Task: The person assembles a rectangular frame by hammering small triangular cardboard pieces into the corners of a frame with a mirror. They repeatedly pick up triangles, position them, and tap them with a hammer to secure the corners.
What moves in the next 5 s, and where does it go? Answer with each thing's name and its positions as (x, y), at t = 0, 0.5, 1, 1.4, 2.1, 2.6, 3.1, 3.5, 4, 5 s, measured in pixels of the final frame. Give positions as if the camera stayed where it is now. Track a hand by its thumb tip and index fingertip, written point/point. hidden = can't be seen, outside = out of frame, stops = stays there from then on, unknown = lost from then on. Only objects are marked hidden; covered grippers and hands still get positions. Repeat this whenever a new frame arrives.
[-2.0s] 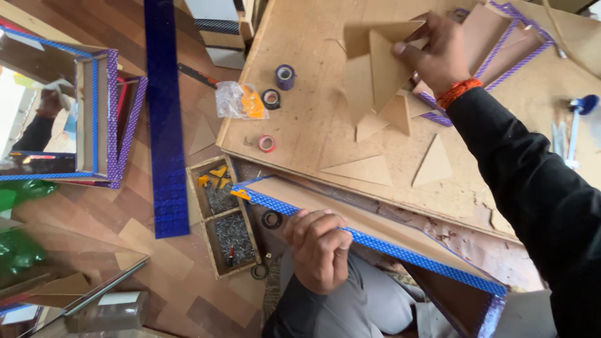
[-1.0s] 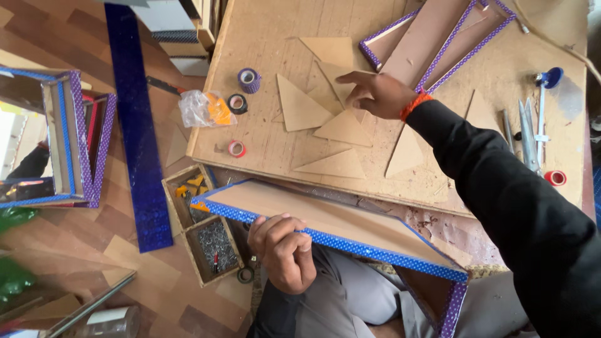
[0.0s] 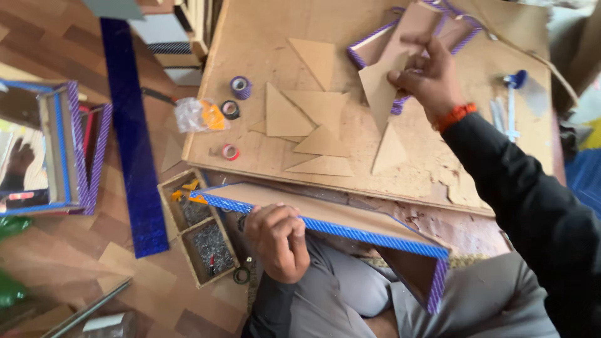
blue-edged mirror frame with purple shelf: (329, 221) (345, 200) (361, 198) (365, 204) (361, 202) (359, 200) (343, 196) (342, 196) (345, 197) (342, 190)
wooden-handled hammer: hidden outside outside outside outside outside (537, 288) (533, 281) outside (494, 211)
large cardboard triangle: (381, 89) (440, 231) (434, 228) (437, 236) (438, 235) (431, 239) (419, 236) (424, 235) (435, 233) (418, 218)
left hand: (299, 219)/(297, 218) (398, 203)/(392, 199) (421, 201)/(419, 199) (420, 209)/(413, 206) (433, 215)/(431, 212) (431, 216)/(430, 213) (420, 214)/(420, 207) (425, 214)/(419, 203) (430, 206)/(425, 204) (347, 201)/(331, 186)
right hand: (393, 73)/(404, 50) (448, 253)/(462, 213) (441, 266)/(448, 249) (437, 280)/(447, 261) (438, 292)/(449, 267) outside (541, 337)/(542, 297) (540, 333)/(533, 288) (581, 335)/(570, 285) (449, 271)/(453, 246)

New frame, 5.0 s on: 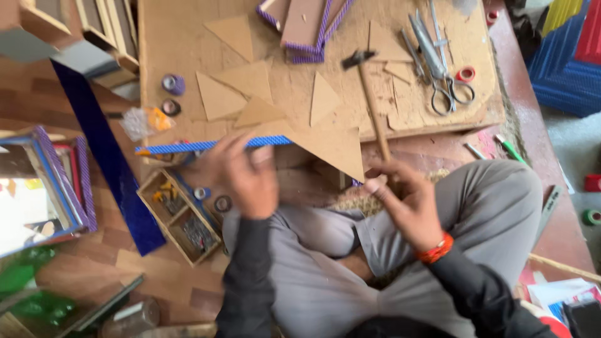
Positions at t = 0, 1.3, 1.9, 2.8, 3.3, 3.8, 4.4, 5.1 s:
blue-edged mirror frame with purple shelf: (258, 144) (250, 151) (248, 155) (247, 150) (246, 148) (245, 150) (258, 150) (254, 152)
wooden-handled hammer: (374, 117) (367, 125) (353, 149) (360, 169) (408, 151) (365, 140) (347, 133) (373, 119)
left hand: (262, 152)/(247, 143) (249, 165)/(246, 160) (303, 149)/(299, 148) (322, 156)/(294, 135) (323, 155)/(293, 136) (319, 157)/(291, 136) (208, 228)/(207, 223) (197, 215)/(192, 214)
right hand: (375, 186)/(375, 164) (363, 194)/(368, 177) (377, 200)/(378, 172) (414, 215)/(391, 181) (435, 196)/(418, 165) (389, 195)/(383, 159) (359, 186)/(363, 183) (355, 189)/(365, 180)

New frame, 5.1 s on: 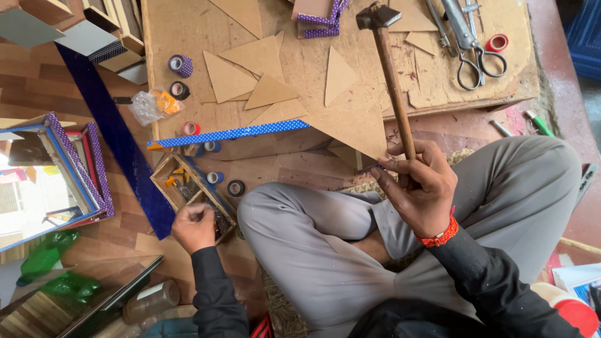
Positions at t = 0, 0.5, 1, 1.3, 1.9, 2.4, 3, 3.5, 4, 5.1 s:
blue-edged mirror frame with purple shelf: (268, 133) (271, 133) (277, 132) (275, 132) (277, 132) (274, 133) (270, 133) (277, 135) (270, 135) (283, 155)
wooden-handled hammer: (396, 94) (388, 106) (442, 177) (462, 193) (472, 199) (453, 191) (412, 294) (407, 298) stops
large cardboard triangle: (355, 125) (368, 127) (366, 125) (369, 125) (375, 133) (373, 132) (368, 131) (363, 124) (323, 22) hidden
left hand: (211, 199)/(206, 198) (376, 144)/(373, 138) (376, 158)/(375, 150) (377, 158)/(374, 149) (368, 148)/(374, 132) (366, 148)/(374, 126) (351, 133)/(346, 111) (200, 146)/(165, 129) (172, 146)/(154, 94) (208, 195)/(228, 157)
right hand: (376, 171)/(386, 161) (376, 175)/(386, 167) (482, 227)/(475, 190) (503, 240)/(486, 205) (506, 238)/(502, 212) (506, 238)/(493, 214) (454, 306)/(441, 285) (361, 177)/(371, 149) (398, 96)/(403, 74) (242, 257)/(217, 161)

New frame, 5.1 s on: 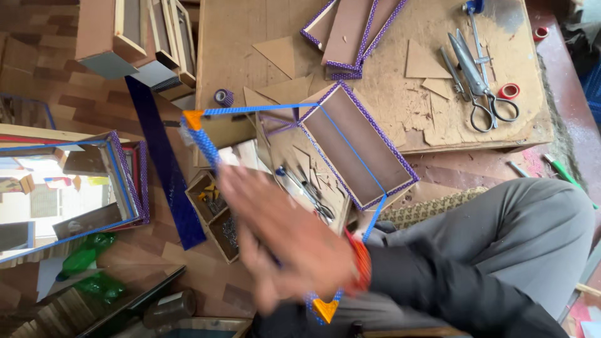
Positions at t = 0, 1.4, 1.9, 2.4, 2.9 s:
blue-edged mirror frame with purple shelf: (305, 178) (295, 201) (295, 208) (297, 169) (297, 161)
left hand: (240, 207)/(259, 177) (243, 245)/(225, 209) (250, 218)/(245, 189) (246, 193)/(214, 173) (208, 168)/(216, 169)
right hand: (264, 261)/(252, 179) (280, 146)/(285, 110) outside/(310, 263) (380, 176)/(381, 159) (401, 182)/(406, 156)

